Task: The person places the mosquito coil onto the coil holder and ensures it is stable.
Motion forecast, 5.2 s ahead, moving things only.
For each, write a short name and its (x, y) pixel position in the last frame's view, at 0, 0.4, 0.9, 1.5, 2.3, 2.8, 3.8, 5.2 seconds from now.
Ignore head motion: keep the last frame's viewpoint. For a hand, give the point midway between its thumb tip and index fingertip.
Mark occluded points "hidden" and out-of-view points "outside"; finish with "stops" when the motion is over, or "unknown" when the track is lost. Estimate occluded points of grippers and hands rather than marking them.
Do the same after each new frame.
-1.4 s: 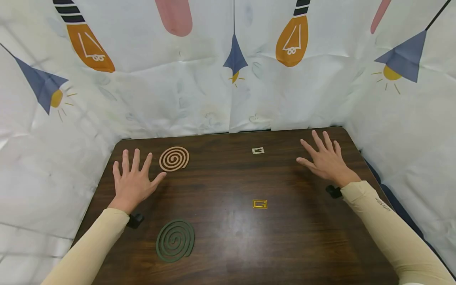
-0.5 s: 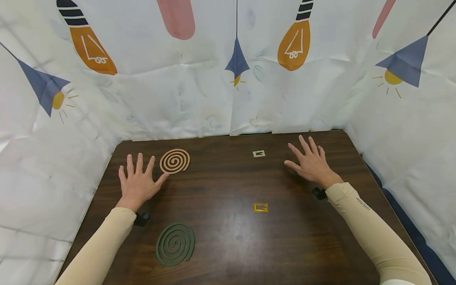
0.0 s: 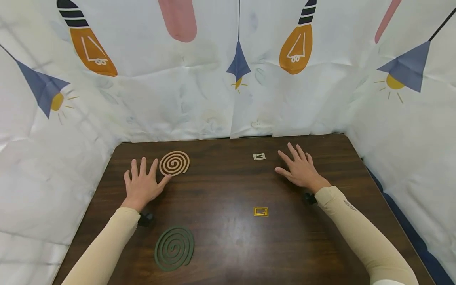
tan spiral mosquito coil: (175, 164) (175, 164) (175, 164) (175, 164) (175, 163) (176, 164) (178, 162) (192, 162)
left hand: (153, 169) (155, 168) (153, 166) (155, 164) (156, 162) (156, 162) (160, 161) (176, 157)

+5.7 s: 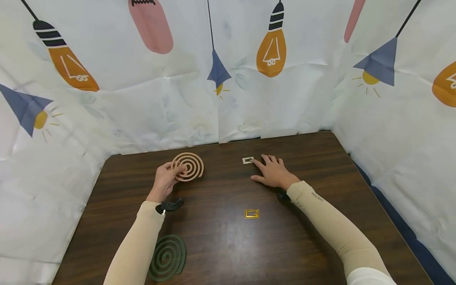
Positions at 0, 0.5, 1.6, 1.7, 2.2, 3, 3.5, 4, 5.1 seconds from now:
tan spiral mosquito coil: (187, 167) (195, 167) (213, 163) (214, 162) (218, 160) (228, 156) (233, 157) (237, 157) (243, 157)
left hand: (174, 164) (183, 164) (201, 159) (202, 159) (207, 156) (216, 153) (221, 153) (225, 153) (232, 153)

